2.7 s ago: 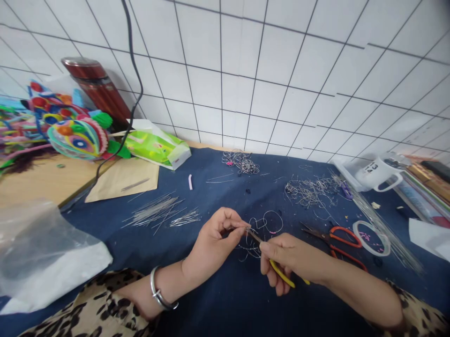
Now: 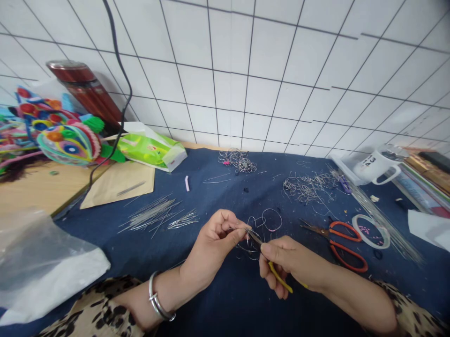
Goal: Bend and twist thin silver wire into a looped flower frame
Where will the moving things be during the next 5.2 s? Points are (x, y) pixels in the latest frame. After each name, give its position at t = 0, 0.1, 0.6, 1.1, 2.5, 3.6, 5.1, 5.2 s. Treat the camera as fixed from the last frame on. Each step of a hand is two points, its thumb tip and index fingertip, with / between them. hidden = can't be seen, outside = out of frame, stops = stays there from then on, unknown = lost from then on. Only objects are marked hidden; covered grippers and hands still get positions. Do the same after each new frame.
yellow-handled pliers: (269, 256) (269, 255) (266, 256) (266, 257) (268, 255) (268, 250) (286, 230) (284, 223)
looped silver wire flower frame: (248, 243) (248, 243) (248, 241) (248, 241) (250, 242) (252, 237) (260, 232) (260, 232)
left hand: (246, 230)/(238, 226) (246, 230)/(238, 226) (245, 228)/(236, 225) (245, 229)/(237, 226) (246, 230)/(240, 227) (246, 244)/(249, 240) (248, 218)/(245, 218) (247, 218)/(245, 219)
right hand: (264, 243)/(265, 274) (263, 242)/(265, 274) (262, 244)/(260, 279) (261, 246)/(259, 277) (261, 245)/(265, 273) (263, 245)/(268, 270) (283, 219)/(278, 238) (282, 223)/(281, 236)

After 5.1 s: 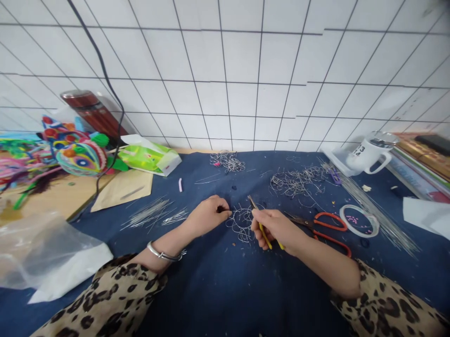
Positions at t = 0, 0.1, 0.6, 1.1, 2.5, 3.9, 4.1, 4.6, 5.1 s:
yellow-handled pliers: (260, 220) (258, 214) (268, 205) (258, 205) (252, 204) (245, 223) (245, 224) (252, 219) (251, 220)
looped silver wire flower frame: (243, 225) (242, 224) (242, 222) (229, 238) (225, 246) (222, 250) (225, 251) (224, 242) (226, 245)
left hand: (230, 212)/(229, 212) (230, 212)/(229, 213) (227, 210)/(228, 212) (223, 217)/(223, 221) (223, 222)/(223, 226) (229, 223)/(235, 226) (231, 224)/(238, 226) (229, 218)/(231, 225) (231, 223)/(232, 230)
right hand: (256, 209)/(254, 228) (254, 213)/(257, 226) (262, 207)/(268, 210) (261, 206)/(263, 203) (255, 203)/(258, 203) (244, 229)/(246, 237) (243, 230)/(246, 237) (247, 225)/(255, 226) (244, 225)/(257, 227)

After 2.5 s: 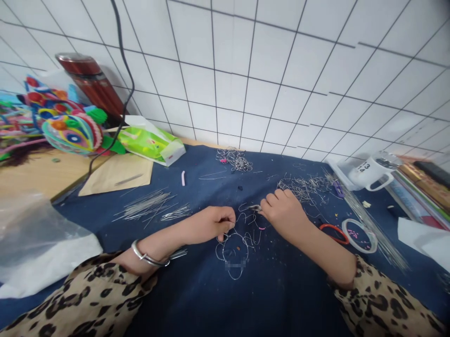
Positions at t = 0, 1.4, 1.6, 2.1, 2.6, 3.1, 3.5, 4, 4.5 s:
yellow-handled pliers: (262, 209) (258, 230) (257, 230) (263, 225) (263, 226) stops
left hand: (233, 225)/(232, 230) (243, 229)/(247, 232) (245, 229)/(250, 232) (241, 222)/(242, 229) (244, 228)/(243, 235) (241, 223)/(243, 223) stops
right hand: (265, 208)/(268, 209) (257, 236)/(256, 243) (257, 237)/(256, 244) (260, 232)/(265, 233) (257, 232)/(267, 235) (260, 232)/(269, 236) (259, 234)/(267, 237) stops

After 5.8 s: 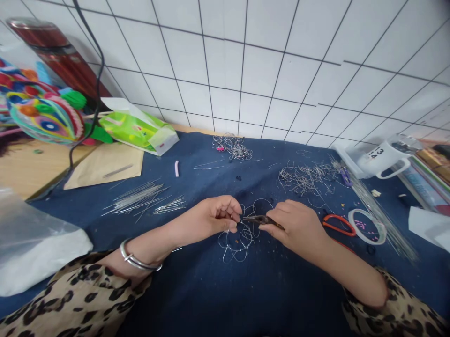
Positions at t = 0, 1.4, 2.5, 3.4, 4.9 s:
looped silver wire flower frame: (236, 241) (235, 241) (240, 239) (240, 241) (242, 231)
left hand: (238, 226)/(242, 216) (239, 224)/(242, 212) (244, 220)/(243, 223) (241, 222)/(245, 225) (240, 216)/(243, 220)
right hand: (264, 227)/(272, 224) (263, 228)/(271, 225) (261, 225)/(272, 227) (260, 225)/(273, 229) (262, 223)/(267, 214)

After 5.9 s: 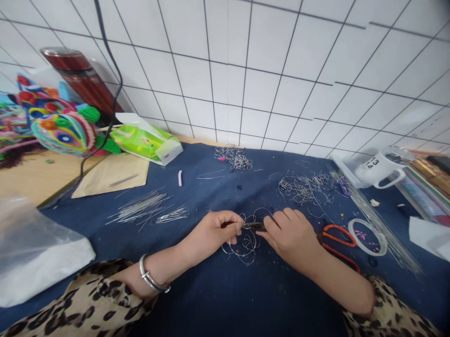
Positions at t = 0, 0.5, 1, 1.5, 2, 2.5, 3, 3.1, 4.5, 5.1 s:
right hand: (262, 232)/(267, 223) (262, 233)/(269, 227) (260, 235)/(269, 232) (259, 234)/(268, 237) (258, 235)/(267, 240) (261, 235)/(269, 231) stops

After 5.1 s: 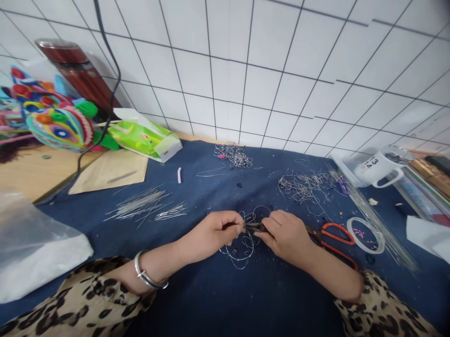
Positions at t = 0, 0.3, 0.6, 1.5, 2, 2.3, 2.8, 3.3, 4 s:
right hand: (259, 234)/(268, 231) (258, 233)/(265, 231) (260, 234)/(267, 229) (264, 235)/(265, 219) (262, 235)/(267, 224) (262, 236)/(270, 229) (261, 237)/(270, 231) (265, 237)/(272, 233) (263, 240)/(273, 237)

